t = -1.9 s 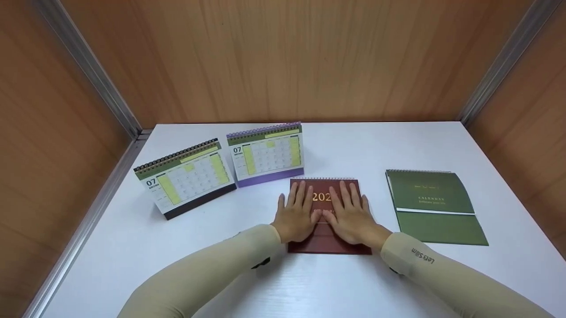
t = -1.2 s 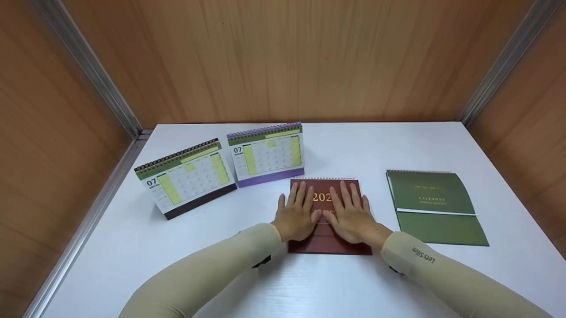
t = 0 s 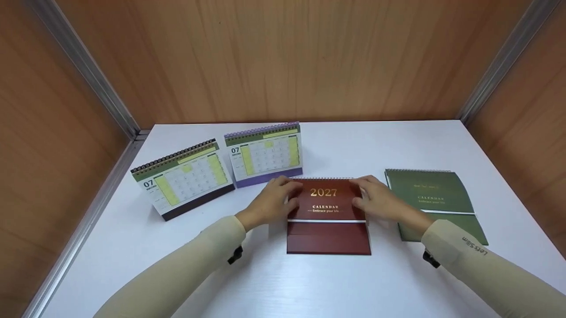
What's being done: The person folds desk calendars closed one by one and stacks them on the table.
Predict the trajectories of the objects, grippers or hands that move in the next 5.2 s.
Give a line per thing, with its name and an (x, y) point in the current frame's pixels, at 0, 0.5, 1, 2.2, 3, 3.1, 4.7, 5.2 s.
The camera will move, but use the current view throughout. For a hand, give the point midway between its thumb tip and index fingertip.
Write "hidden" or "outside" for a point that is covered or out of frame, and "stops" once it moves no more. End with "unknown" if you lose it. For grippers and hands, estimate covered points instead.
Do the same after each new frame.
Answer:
dark red desk calendar: (327, 216) (327, 216) (327, 216) (327, 215) (332, 210) (332, 210) (401, 192) (424, 195)
left hand: (297, 192) (283, 192) (283, 200) (287, 201) (289, 197) (290, 197) (357, 183) (380, 186)
right hand: (348, 189) (364, 190) (364, 194) (357, 197) (360, 194) (360, 194) (426, 176) (448, 176)

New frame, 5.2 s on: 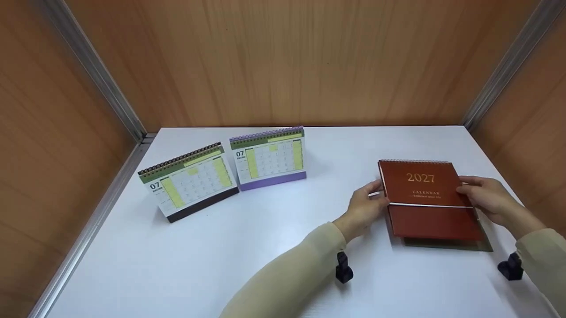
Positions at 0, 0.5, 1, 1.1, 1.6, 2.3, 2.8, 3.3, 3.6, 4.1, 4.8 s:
dark red desk calendar: (428, 200) (438, 203) (442, 206) stops
left hand: (383, 191) (398, 193) (402, 196) (402, 197) (401, 199) (400, 204) (407, 209) (400, 204) (400, 205) (388, 200) unknown
right hand: (452, 182) (464, 184) (466, 190) (465, 191) (465, 193) (464, 195) (463, 195) (463, 196) (462, 197) (467, 190) unknown

